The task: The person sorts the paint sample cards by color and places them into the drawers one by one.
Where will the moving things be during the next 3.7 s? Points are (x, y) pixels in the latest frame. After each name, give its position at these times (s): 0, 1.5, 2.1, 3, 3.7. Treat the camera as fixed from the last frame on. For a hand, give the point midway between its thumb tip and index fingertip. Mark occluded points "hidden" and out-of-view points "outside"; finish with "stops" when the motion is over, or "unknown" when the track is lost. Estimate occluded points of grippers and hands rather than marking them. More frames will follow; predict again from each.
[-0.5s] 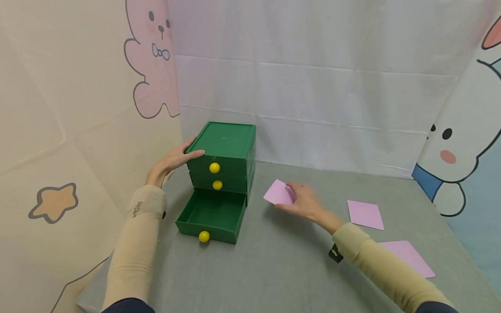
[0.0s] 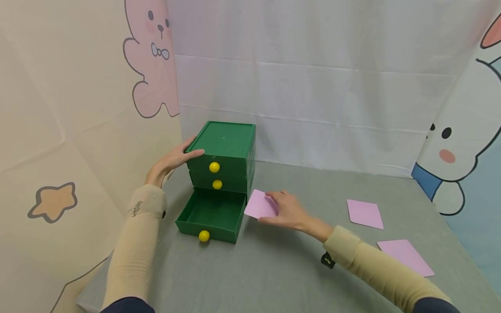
pink paint sample card: (261, 205) (216, 213) (221, 219) stops
pink paint sample card: (365, 214) (365, 214) (365, 214) (361, 210) (343, 200)
right hand: (260, 208) (215, 211) (305, 194) (361, 212) (345, 205)

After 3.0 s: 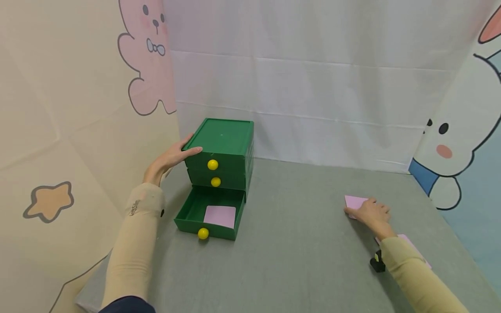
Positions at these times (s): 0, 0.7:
pink paint sample card: (359, 206) (342, 197)
right hand: (359, 208) (343, 201)

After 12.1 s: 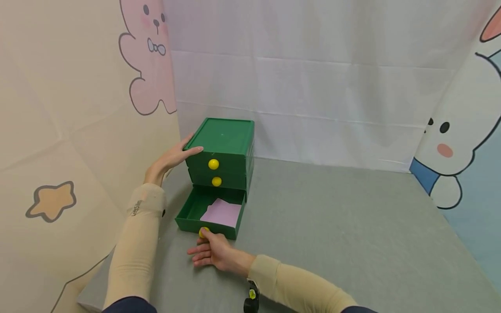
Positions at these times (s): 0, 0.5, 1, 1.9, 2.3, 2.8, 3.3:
green drawer with yellow knob: (212, 212) (211, 212) (212, 211) (218, 200) (219, 196) (219, 194) hidden
right hand: (196, 236) (195, 236) (196, 236) (206, 220) (209, 213) (212, 205) unknown

